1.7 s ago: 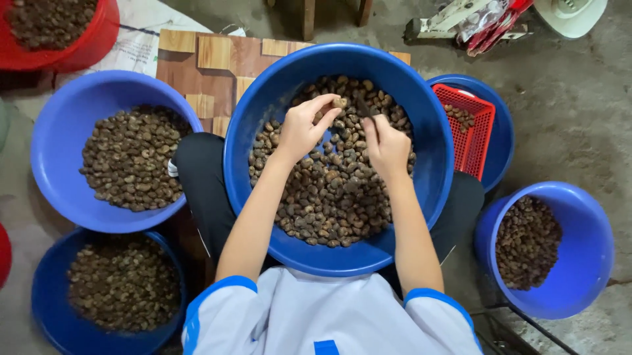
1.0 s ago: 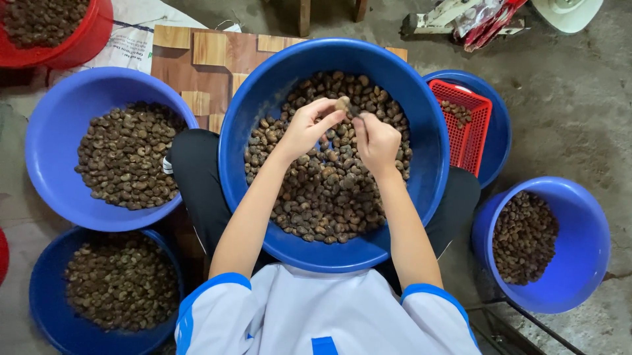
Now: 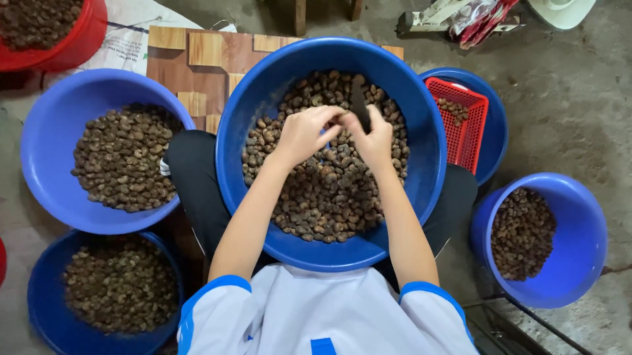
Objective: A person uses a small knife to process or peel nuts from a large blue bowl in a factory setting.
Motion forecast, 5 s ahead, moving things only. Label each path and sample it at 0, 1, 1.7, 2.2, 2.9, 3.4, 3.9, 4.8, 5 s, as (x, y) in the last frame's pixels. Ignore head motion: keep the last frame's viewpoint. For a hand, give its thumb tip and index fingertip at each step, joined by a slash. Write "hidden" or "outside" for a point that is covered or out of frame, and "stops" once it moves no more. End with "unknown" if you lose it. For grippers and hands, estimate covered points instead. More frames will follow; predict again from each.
small dark-bladed knife: (359, 102) (352, 103) (362, 101) (353, 111) (363, 101) (519, 109) (490, 99) (359, 102) (359, 102)
brown nut: (341, 117) (331, 104) (346, 120) (339, 108) (348, 114) hidden hidden hidden hidden
left hand: (341, 123)/(344, 113) (329, 110)/(331, 98) (348, 129)/(351, 114) (341, 116)/(343, 119) (343, 120)/(343, 136) (387, 211)/(399, 207) (353, 118)/(353, 104) (346, 113)/(348, 117) (346, 121)/(345, 106)
right hand: (344, 114)/(351, 120) (360, 114)/(368, 128) (355, 113)/(344, 119) (354, 115)/(347, 129) (367, 108)/(370, 126) (483, 97)/(524, 112) (470, 95)/(477, 103) (350, 111)/(350, 110) (344, 113)/(346, 111)

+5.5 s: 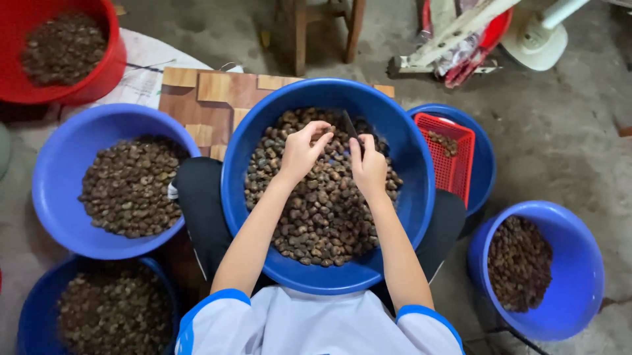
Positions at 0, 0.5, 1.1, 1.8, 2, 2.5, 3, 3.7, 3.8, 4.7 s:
small dark-bladed knife: (352, 129) (350, 132) (358, 134) (343, 137) (341, 140) (360, 130) (359, 132) (353, 133) (357, 136) (368, 134)
brown nut: (331, 129) (328, 126) (346, 145) (335, 136) (335, 137) (347, 144) (347, 143) (345, 144) hidden hidden
left hand: (331, 134)/(330, 126) (328, 131)/(328, 122) (343, 151)/(345, 142) (331, 130)/(336, 145) (331, 129)/(338, 143) (347, 148)/(343, 145) (349, 150)/(351, 140) (348, 149)/(344, 149) (346, 160)/(345, 158) (350, 166)/(344, 161)
right hand: (353, 141)/(355, 142) (348, 143)/(353, 145) (349, 142)/(347, 142) (345, 147)/(348, 149) (344, 150)/(348, 152) (358, 137)/(352, 149) (352, 140)/(342, 146) (354, 142)/(354, 153) (344, 146)/(353, 147) (356, 143)/(363, 142)

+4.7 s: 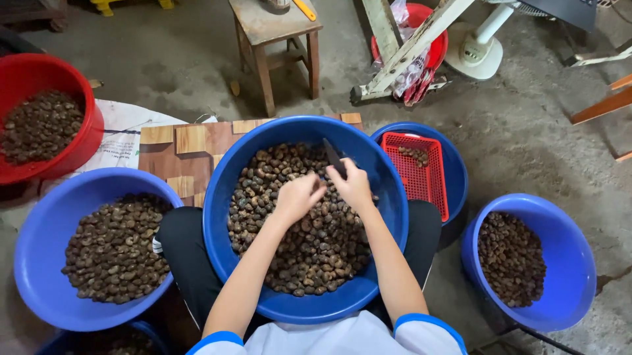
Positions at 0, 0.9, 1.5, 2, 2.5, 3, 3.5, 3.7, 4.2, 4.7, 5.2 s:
small dark-bladed knife: (335, 159) (335, 157) (327, 161) (328, 160) (321, 162) (325, 159) (322, 162) (327, 157) (449, 156) (394, 144) (321, 161)
brown nut: hidden (319, 171) (309, 169) (317, 169) (302, 163) (314, 175) (303, 162) (311, 170) hidden hidden hidden
left hand: (325, 190)/(318, 187) (318, 176)/(324, 174) (314, 177)/(309, 172) (318, 175)/(317, 166) (302, 168)/(300, 158) (316, 182)/(315, 171) (305, 169)/(306, 167) (313, 178)/(310, 173) (321, 203)/(319, 199) (348, 227)/(347, 228) (309, 168)/(314, 163)
right hand: (326, 168)/(332, 167) (331, 163)/(330, 167) (324, 170)/(326, 179) (322, 168)/(321, 173) (327, 171)/(331, 178) (321, 171)/(316, 178) (327, 169)/(330, 179) (329, 166)/(330, 173) (431, 147)/(443, 150) (382, 147)/(392, 145) (327, 170)/(327, 174)

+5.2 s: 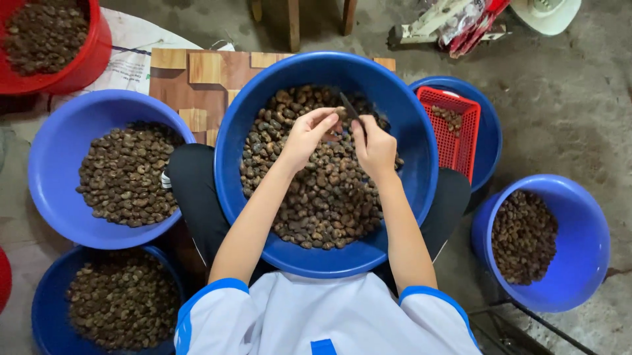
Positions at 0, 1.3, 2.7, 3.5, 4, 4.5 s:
small dark-bladed knife: (351, 109) (359, 111) (352, 110) (365, 108) (475, 112) (358, 117)
brown nut: (340, 112) (345, 130) (339, 118) (348, 128) hidden hidden
left hand: (336, 116)/(342, 111) (349, 135)/(352, 124) (342, 123)/(345, 123) (350, 132)/(351, 129) (300, 125)/(296, 112) (345, 133)/(349, 117)
right hand: (356, 121)/(354, 126) (349, 118)/(347, 126) (351, 121)/(344, 130) (351, 120)/(351, 123) (445, 106)/(465, 110) (344, 130)/(352, 120)

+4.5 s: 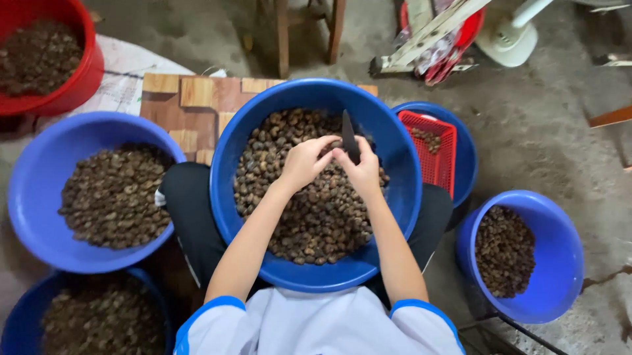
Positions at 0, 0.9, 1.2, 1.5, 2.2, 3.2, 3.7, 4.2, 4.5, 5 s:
small dark-bladed knife: (349, 137) (350, 137) (356, 134) (337, 129) (350, 132) (333, 140) (352, 135) (348, 132) (358, 129) (460, 141)
brown nut: (336, 144) (337, 139) (342, 142) (319, 129) (337, 147) (323, 140) (340, 152) (327, 133) (335, 142) hidden
left hand: (336, 152)/(340, 137) (339, 146)/(334, 158) (339, 145)/(339, 162) (315, 128)/(320, 147) (340, 155)/(334, 149) (322, 145)/(320, 135) (340, 159)/(341, 148) (330, 140)/(325, 138) (335, 147)/(331, 140) (303, 159)/(287, 138)
right hand: (336, 149)/(343, 140) (347, 146)/(342, 146) (347, 145)/(343, 144) (342, 145)/(341, 153) (344, 143)/(339, 152) (337, 152)/(342, 159) (345, 146)/(341, 161) (353, 142)/(349, 157) (349, 138)/(348, 142) (436, 131)/(453, 134)

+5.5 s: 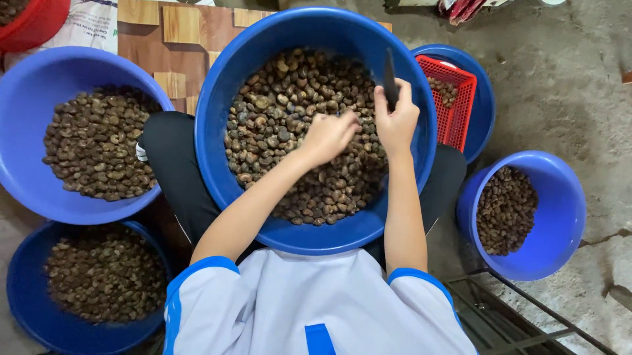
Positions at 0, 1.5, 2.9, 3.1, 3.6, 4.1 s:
small dark-bladed knife: (390, 81) (348, 87) (348, 95) (359, 80) (493, 102) (365, 93)
brown nut: hidden (339, 88) (333, 90) (344, 99) hidden hidden
left hand: (360, 129)/(358, 125) (338, 94)/(344, 95) (334, 98)/(334, 86) (341, 107)/(343, 98) (331, 134)/(336, 129) (347, 119)/(344, 110)
right hand: (382, 88)/(387, 86) (353, 101)/(351, 107) (351, 103)/(351, 114) (367, 93)/(358, 108) (473, 88)/(491, 93) (354, 104)/(351, 109)

